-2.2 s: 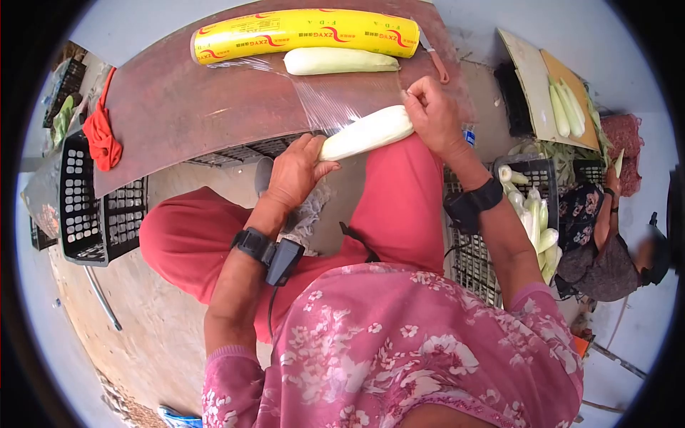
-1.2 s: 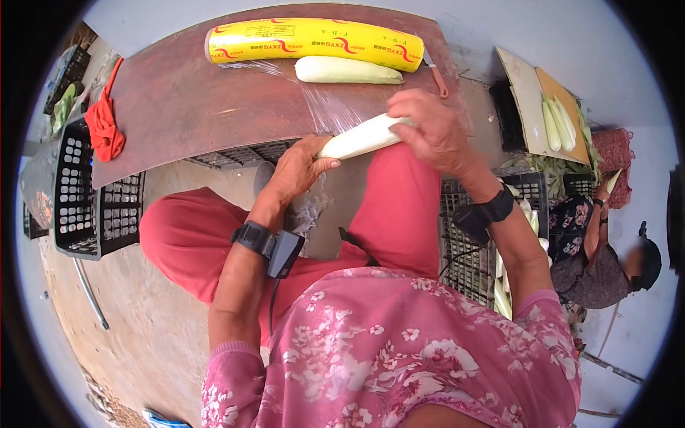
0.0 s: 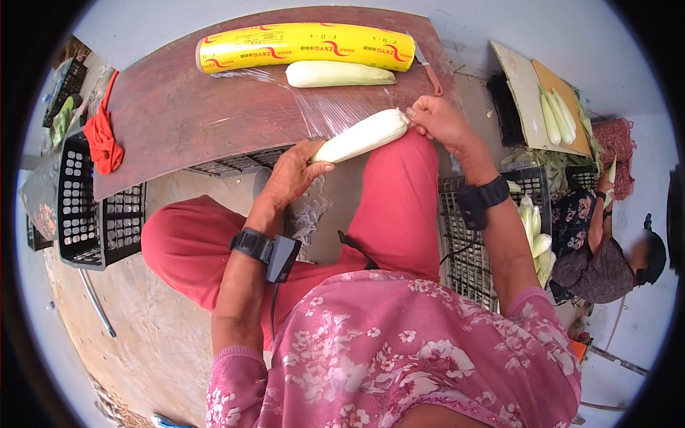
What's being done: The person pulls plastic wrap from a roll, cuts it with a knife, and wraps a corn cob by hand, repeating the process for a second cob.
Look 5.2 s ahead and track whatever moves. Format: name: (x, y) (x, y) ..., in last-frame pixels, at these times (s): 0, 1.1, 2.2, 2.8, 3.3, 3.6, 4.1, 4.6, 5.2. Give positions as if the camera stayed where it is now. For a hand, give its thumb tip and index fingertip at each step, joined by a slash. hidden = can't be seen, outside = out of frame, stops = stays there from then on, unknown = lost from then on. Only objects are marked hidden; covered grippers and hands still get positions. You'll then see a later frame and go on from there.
pale husked corn cob: (361, 136) (360, 135) (358, 134) (352, 139) (351, 147) stops
left hand: (334, 167)/(331, 145) (331, 168)/(329, 145) (331, 166)/(328, 150) (320, 158)/(318, 163) (305, 157)/(309, 158) (306, 150)/(312, 153) (296, 148)/(299, 155) (292, 145)/(295, 151) (306, 146)/(308, 150)
right hand: (408, 110)/(412, 118) (407, 114)/(409, 113) (414, 97)/(418, 91) (383, 149)/(370, 117) (378, 161)/(370, 130) stops

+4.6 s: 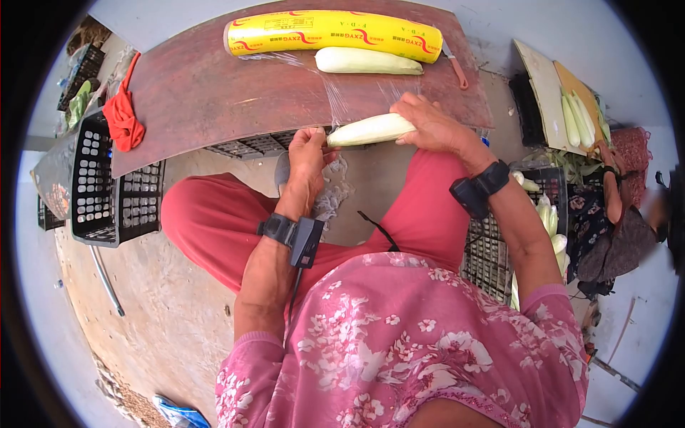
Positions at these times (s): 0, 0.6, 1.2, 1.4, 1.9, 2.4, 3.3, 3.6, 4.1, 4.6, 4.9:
pale husked corn cob: (374, 129) (376, 130) (376, 130) (377, 130) (375, 130) (372, 126) (368, 121) (369, 122) (371, 123) (369, 116) (369, 115)
left hand: (319, 127)/(322, 133) (333, 128)/(335, 132) (327, 125)/(330, 131) (329, 128)/(331, 132) (329, 133)/(331, 132) (329, 136)/(333, 132) (325, 134)/(329, 133) (326, 127)/(328, 131) (331, 123)/(330, 129) (320, 122)/(322, 131) (317, 120)/(323, 129)
right hand: (405, 144)/(397, 116) (405, 144)/(397, 117) (408, 146)/(392, 117) (408, 147)/(395, 115) (405, 139)/(396, 114) (406, 136)/(388, 110) (405, 123)/(387, 102) (404, 126)/(386, 105) (404, 127)/(385, 107) (403, 124)/(389, 101) (397, 128)/(386, 98)

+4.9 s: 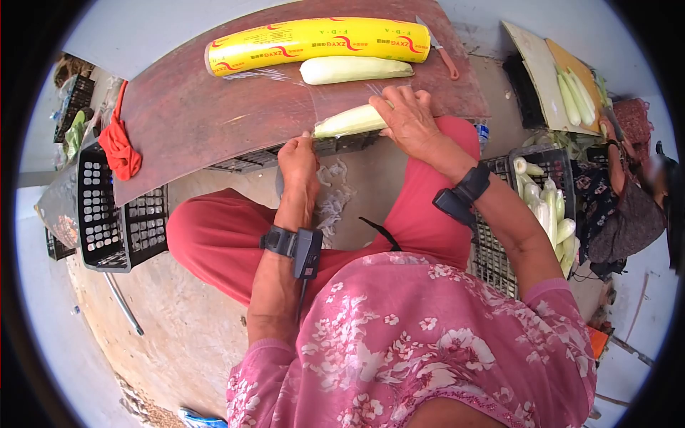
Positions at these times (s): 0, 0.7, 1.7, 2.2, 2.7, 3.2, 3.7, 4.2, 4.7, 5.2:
pale husked corn cob: (359, 120) (364, 117) (369, 116) (362, 114) (369, 113) (380, 108) (381, 109) (376, 108) (371, 104) (364, 103)
left hand: (307, 131)/(313, 139) (348, 139)/(341, 113) (316, 138)/(313, 134) (288, 131)/(288, 129) (390, 137)/(377, 98) (388, 127)/(378, 94) (385, 127)/(377, 95) (385, 128)/(376, 96) (382, 124)/(370, 93) (396, 126)/(390, 87)
right hand: (389, 130)/(373, 101) (388, 125)/(373, 100) (404, 123)/(388, 96) (407, 123)/(387, 95) (403, 124)/(389, 98) (438, 98)/(441, 102) (428, 101)/(434, 105) (409, 124)/(403, 91) (401, 117)/(401, 87) (409, 117)/(400, 89)

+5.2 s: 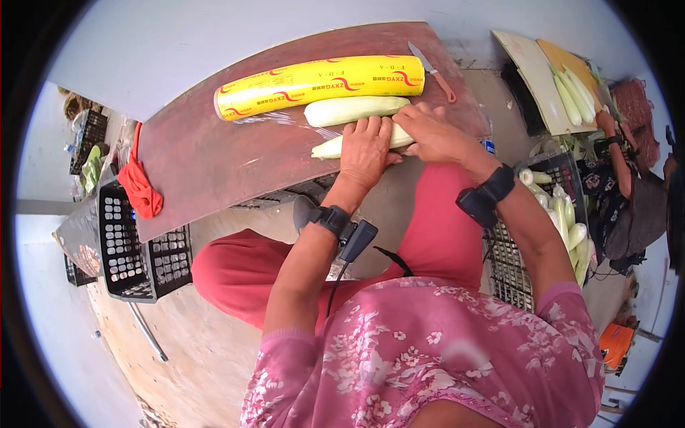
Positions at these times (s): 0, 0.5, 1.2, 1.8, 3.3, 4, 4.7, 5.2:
left hand: (399, 158)/(388, 122) (399, 151)/(385, 123) (397, 152)/(382, 127) (400, 150)/(385, 122) (393, 155)/(377, 127) (391, 151)/(377, 126) (388, 148)/(376, 122) (370, 152)/(354, 133)
right hand: (410, 149)/(399, 122) (364, 83)/(353, 55) (375, 107)/(350, 67) (362, 108)/(351, 77) (396, 82)/(393, 77) (429, 128)/(425, 120) (395, 152)/(385, 118) (398, 145)/(383, 120)

